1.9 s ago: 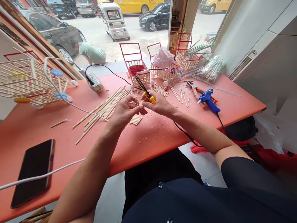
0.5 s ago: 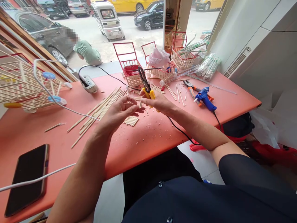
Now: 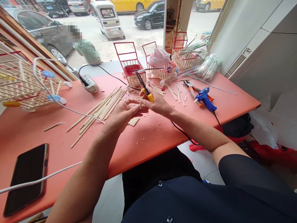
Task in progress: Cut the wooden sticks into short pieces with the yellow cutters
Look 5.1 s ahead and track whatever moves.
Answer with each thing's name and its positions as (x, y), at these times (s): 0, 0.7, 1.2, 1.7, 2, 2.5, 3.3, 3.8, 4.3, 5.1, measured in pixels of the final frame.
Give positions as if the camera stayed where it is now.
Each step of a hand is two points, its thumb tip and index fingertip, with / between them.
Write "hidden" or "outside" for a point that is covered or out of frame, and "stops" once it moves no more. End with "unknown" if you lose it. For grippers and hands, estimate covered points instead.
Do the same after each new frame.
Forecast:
yellow-handled cutters: (146, 91) (141, 99) (142, 102) stops
short wooden stick piece: (141, 105) (125, 95) (129, 99) (129, 100) (129, 100) (130, 100) stops
left hand: (145, 103)/(138, 104) (131, 97)/(129, 97) (135, 101)/(134, 101) (137, 102)/(133, 101) (136, 101)/(132, 101) (135, 101)/(133, 100) (130, 101)/(130, 104) (126, 117)/(120, 121) (130, 101)/(131, 105) (135, 100)/(134, 101)
right hand: (139, 101)/(141, 96) (132, 107)/(140, 106) (133, 111)/(139, 109) (133, 109)/(143, 109) (132, 109)/(141, 109) (133, 108)/(143, 109) (132, 108)/(146, 110) (132, 106)/(147, 109) (133, 109)/(143, 111) (135, 108)/(139, 105)

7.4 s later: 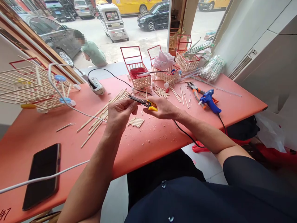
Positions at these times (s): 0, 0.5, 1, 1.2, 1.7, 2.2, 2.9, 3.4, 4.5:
left hand: (142, 102)/(139, 106) (142, 102)/(140, 105) (142, 99)/(138, 106) (140, 99)/(137, 106) (134, 100)/(135, 108) (141, 98)/(138, 105) (142, 99)/(136, 108) (143, 100)/(137, 108) (122, 89)/(127, 98)
right hand: (141, 110)/(146, 108) (143, 108)/(146, 105) (140, 108)/(146, 103) (139, 107)/(145, 102) (134, 111)/(144, 112) (140, 111)/(145, 109) (139, 112)/(146, 110) (140, 111)/(148, 110) (137, 104)/(149, 108)

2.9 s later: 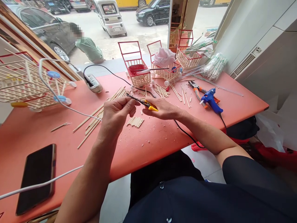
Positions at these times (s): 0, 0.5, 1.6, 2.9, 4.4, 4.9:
left hand: (143, 99)/(136, 108) (143, 100)/(136, 108) (121, 88)/(126, 97) (132, 99)/(136, 104) (136, 100)/(134, 111) (139, 98)/(136, 105)
right hand: (139, 112)/(146, 109) (140, 111)/(149, 109) (137, 103)/(149, 108) (134, 106)/(143, 112) (136, 108)/(152, 108) (136, 106)/(147, 105)

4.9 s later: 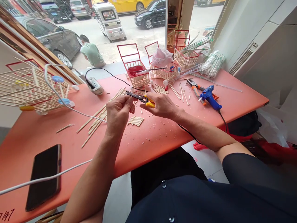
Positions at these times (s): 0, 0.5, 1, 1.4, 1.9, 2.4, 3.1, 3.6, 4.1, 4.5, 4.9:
yellow-handled cutters: (144, 100) (145, 101) (144, 101) (146, 99) (145, 100) (150, 93) (148, 98) stops
short wooden stick piece: hidden hidden hidden (131, 94) (130, 94) (129, 96) (129, 121) stops
left hand: (137, 97)/(135, 104) (136, 98)/(136, 103) (137, 96)/(135, 104) (135, 94)/(132, 100) (136, 95)/(133, 101) (133, 94)/(130, 100) (129, 119)/(127, 120) (127, 125)/(131, 117) (127, 123)/(129, 119) stops
right hand: (135, 105)/(146, 104) (137, 106)/(148, 105) (134, 105)/(146, 109) (136, 103)/(147, 107) (136, 106)/(148, 106) (139, 95)/(149, 103) (137, 102)/(152, 104) (138, 101)/(153, 103) (139, 102)/(153, 103) stops

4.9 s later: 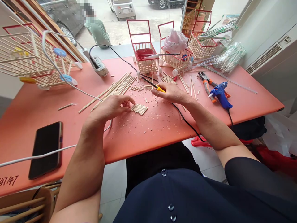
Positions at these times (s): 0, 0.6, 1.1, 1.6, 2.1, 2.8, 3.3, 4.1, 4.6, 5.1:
yellow-handled cutters: (156, 87) (156, 87) (156, 86) (164, 71) (168, 68) (160, 76) (159, 78) (158, 80) (158, 80) (156, 81)
short wooden stick piece: hidden hidden (133, 104) hidden hidden hidden hidden hidden (134, 93) (133, 97)
long wooden stick: hidden (149, 85) (149, 85) (149, 85) (148, 90) (147, 99) (148, 100) (146, 95) (129, 80) (130, 88)
left hand: (130, 109)/(134, 106) (131, 109)/(131, 108) (130, 107)/(126, 109) (128, 84)/(131, 83) unknown
right hand: (147, 91)/(160, 93) (145, 90)/(160, 94) (145, 88)/(160, 93) (156, 67)/(161, 83) (160, 63)/(164, 80) (151, 76)/(160, 86) (149, 78)/(159, 87) (147, 81)/(158, 87) (148, 81)/(158, 88) (146, 84)/(157, 88)

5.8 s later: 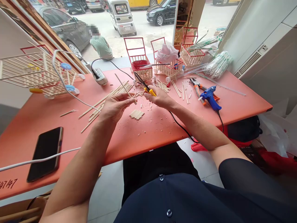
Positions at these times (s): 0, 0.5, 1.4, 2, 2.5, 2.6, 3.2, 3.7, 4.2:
yellow-handled cutters: (147, 88) (146, 91) (150, 87) (152, 82) (149, 86) (149, 86) (151, 82) (151, 82) (148, 87)
short wooden stick piece: (135, 97) (139, 99) (147, 104) (143, 98) (143, 99) (144, 99) (147, 101) (147, 101) (144, 98)
long wooden stick: (124, 87) (141, 91) (145, 92) (139, 89) (141, 88) (142, 89) (146, 90) (146, 91) (143, 90)
left hand: (137, 100)/(133, 96) (152, 103)/(143, 95) (150, 103)/(146, 103) (150, 101)/(145, 102) (150, 99)/(148, 101) (150, 99)/(149, 102) (153, 101)/(151, 102) (154, 104)/(151, 104) (152, 98)/(145, 100)
right hand: (139, 95)/(146, 95) (142, 100)/(145, 97) (143, 100)/(146, 97) (142, 93)/(146, 91) (142, 97)/(146, 94) (142, 97)/(146, 95) (139, 96)/(147, 93) (137, 96)/(146, 93) (140, 96)/(145, 93)

